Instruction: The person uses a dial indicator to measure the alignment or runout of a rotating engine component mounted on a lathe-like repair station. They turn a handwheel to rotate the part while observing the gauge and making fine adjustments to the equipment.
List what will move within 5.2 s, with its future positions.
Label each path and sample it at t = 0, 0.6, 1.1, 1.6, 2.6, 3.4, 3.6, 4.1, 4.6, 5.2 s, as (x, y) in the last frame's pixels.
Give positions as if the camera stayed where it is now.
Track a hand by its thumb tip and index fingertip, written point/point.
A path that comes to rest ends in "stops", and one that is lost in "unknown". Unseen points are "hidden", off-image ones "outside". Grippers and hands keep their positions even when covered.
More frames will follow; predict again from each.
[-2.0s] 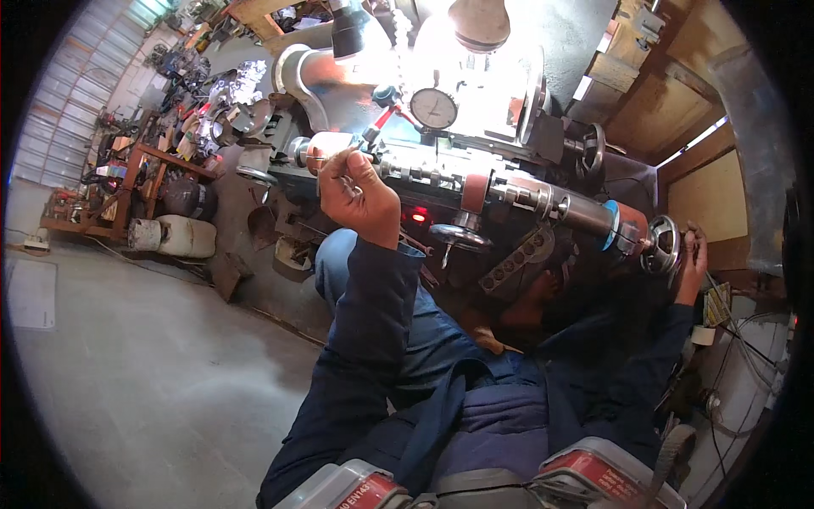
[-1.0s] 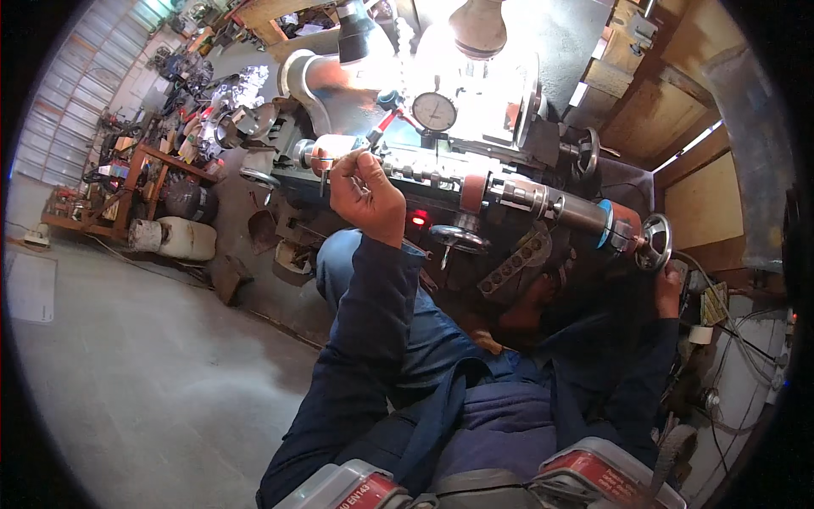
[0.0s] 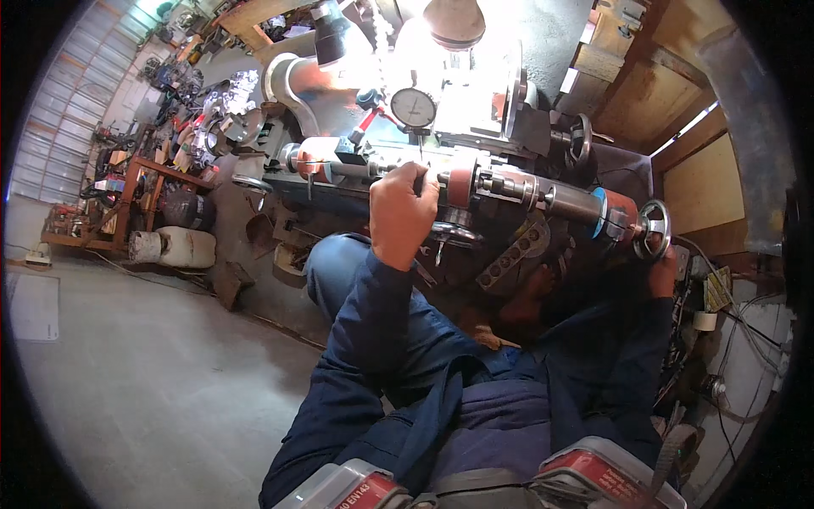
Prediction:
left hand: (434, 174)/(427, 170) (443, 176)/(434, 184) (431, 173)/(427, 177) (549, 306)/(546, 295) (546, 294)/(542, 283) (549, 292)/(546, 280) (547, 292)/(545, 280) (546, 289)/(543, 278) (544, 288)/(540, 277) (550, 285)/(546, 273)
right hand: (653, 237)/(646, 236) (652, 237)/(646, 237) (652, 236)/(645, 236) (680, 235)/(674, 231) (665, 217)/(661, 212) (670, 260)/(667, 259) (676, 250)/(669, 243) (672, 209)/(665, 207) (653, 234)/(646, 236) (660, 255)/(658, 261)

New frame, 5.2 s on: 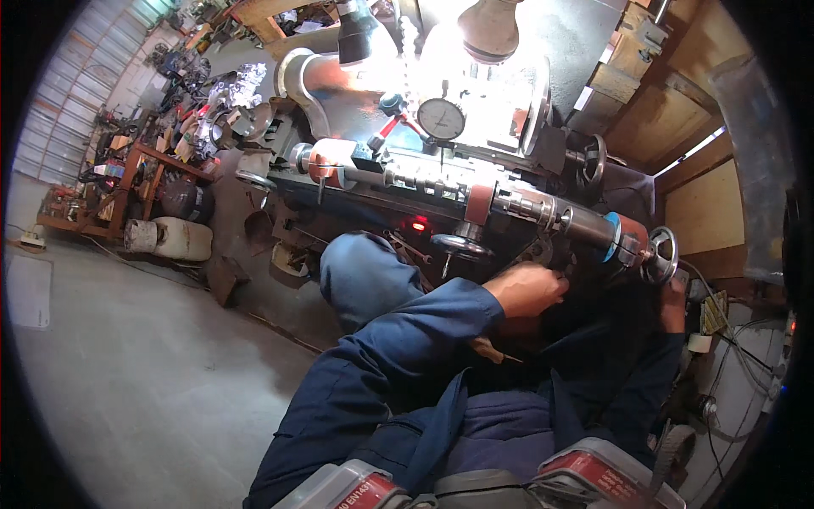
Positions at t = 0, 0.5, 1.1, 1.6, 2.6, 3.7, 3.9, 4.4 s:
thin metal hex key: hidden hidden hidden (578, 289) (529, 146) (519, 152) stops
left hand: (555, 303)/(552, 291) (555, 303)/(552, 291) (557, 301)/(557, 292) (571, 291)/(576, 284) (455, 190)/(459, 193) (453, 191)/(454, 183) stops
right hand: (662, 277)/(659, 283) (683, 265)/(676, 261) (661, 245)/(660, 238) (643, 283)/(645, 271) (540, 122)/(534, 95) (529, 107)/(515, 100) (527, 99)/(513, 115) (519, 95)/(525, 116)

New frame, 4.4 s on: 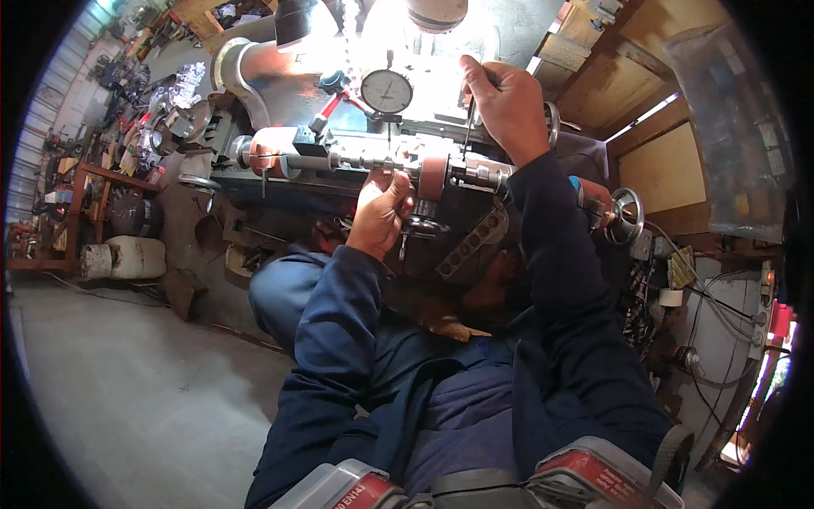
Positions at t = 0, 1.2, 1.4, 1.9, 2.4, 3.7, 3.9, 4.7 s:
thin metal hex key: (469, 123) (466, 148) (467, 151) (464, 157) (462, 152) (465, 210) (508, 213) hidden
left hand: (401, 171)/(404, 157) (365, 169)/(386, 180) (395, 177)/(398, 180) (405, 182)/(403, 180) (405, 182)/(400, 177) (409, 170)/(410, 151) (404, 171)/(408, 165) (388, 170)/(387, 174)
right hand: (468, 63)/(475, 85) (477, 148)/(475, 142) (476, 152)/(474, 146) (474, 158)/(474, 153) (469, 158)/(487, 155) (469, 182)/(463, 187) (545, 194)/(541, 190) (625, 210)/(624, 204)

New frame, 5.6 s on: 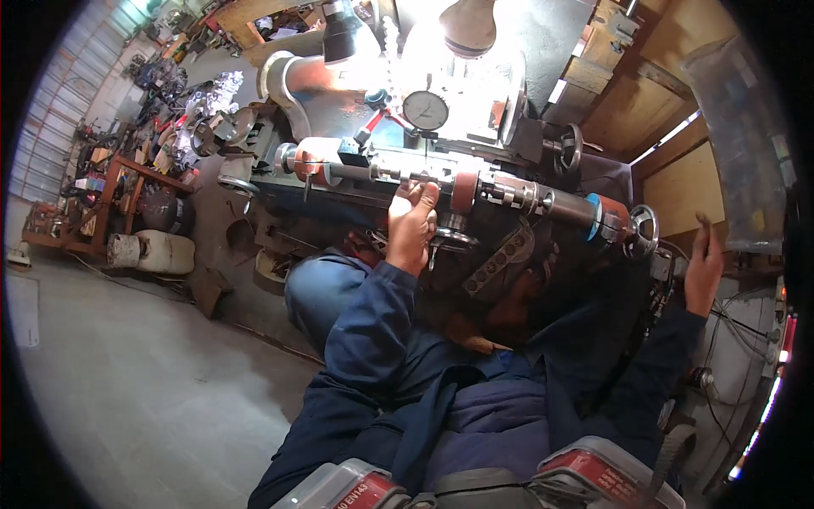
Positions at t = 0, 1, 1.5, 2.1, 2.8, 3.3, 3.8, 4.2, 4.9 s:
thin metal hex key: (703, 229) (495, 167) (493, 168) (496, 167) (679, 201) (672, 247) hidden hidden hidden
left hand: (434, 185)/(426, 182) (506, 289)/(514, 271) (511, 287)/(514, 267) (510, 286)/(514, 263) (510, 286)/(511, 264) stops
right hand: (699, 230)/(698, 217) (502, 165)/(500, 161) (501, 166)/(499, 160) (494, 166)/(502, 165) (663, 194)/(672, 188) (669, 236)/(662, 233) (643, 221)/(641, 215) (640, 250)/(639, 245) (671, 225)/(663, 227)

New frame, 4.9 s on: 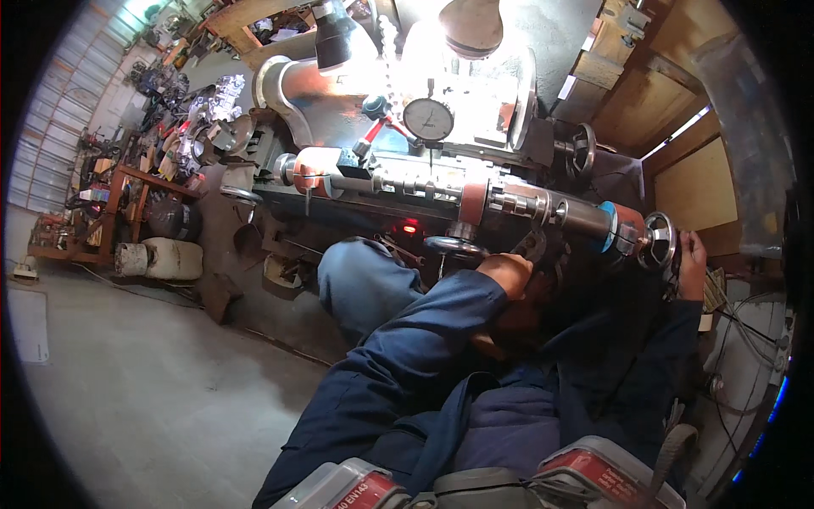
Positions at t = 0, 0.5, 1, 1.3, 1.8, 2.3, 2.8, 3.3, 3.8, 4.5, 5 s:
thin metal hex key: hidden hidden hidden hidden hidden (502, 173) (504, 175) (503, 173) (504, 174) (700, 225) (689, 257)
right hand: (685, 231)/(677, 232) (657, 230)/(656, 226) (656, 269)/(656, 259) (671, 269)/(666, 263) (667, 194)/(665, 185) (511, 172)/(509, 166) (510, 175)/(505, 172) (511, 171)/(506, 170) (516, 174)/(508, 167) (686, 217)/(693, 202) (680, 247)/(678, 241)

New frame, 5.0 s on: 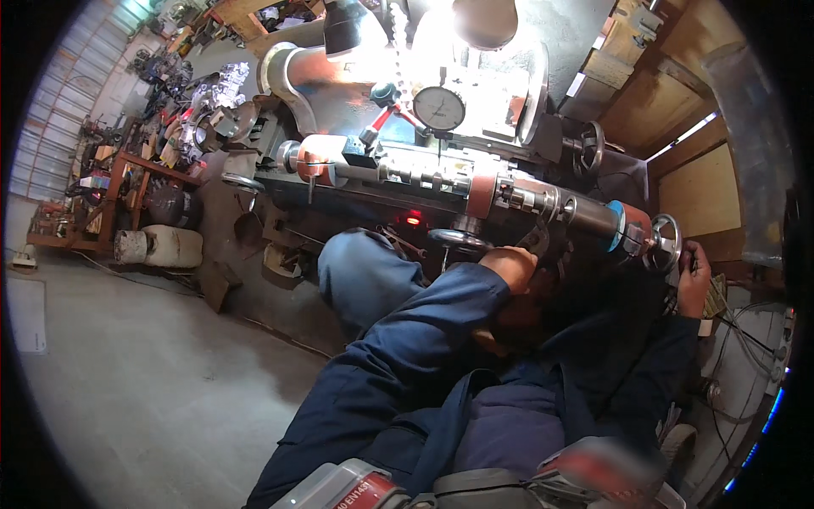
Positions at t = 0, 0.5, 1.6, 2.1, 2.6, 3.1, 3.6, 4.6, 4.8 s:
left hand: (525, 291)/(524, 269) (524, 289)/(522, 272) (540, 341)/(550, 324) (549, 359)/(550, 353) (556, 348)/(556, 344) (583, 292)/(572, 290) (420, 180)/(416, 187) (430, 174)/(424, 180) (430, 175)/(424, 179)
right hand: (683, 250)/(681, 244) (655, 243)/(654, 238) (659, 244)/(656, 239) (678, 265)/(675, 254) (688, 235)/(684, 230) (667, 220)/(659, 224) (680, 260)/(677, 251) (677, 224)/(672, 221) (661, 255)/(659, 251)

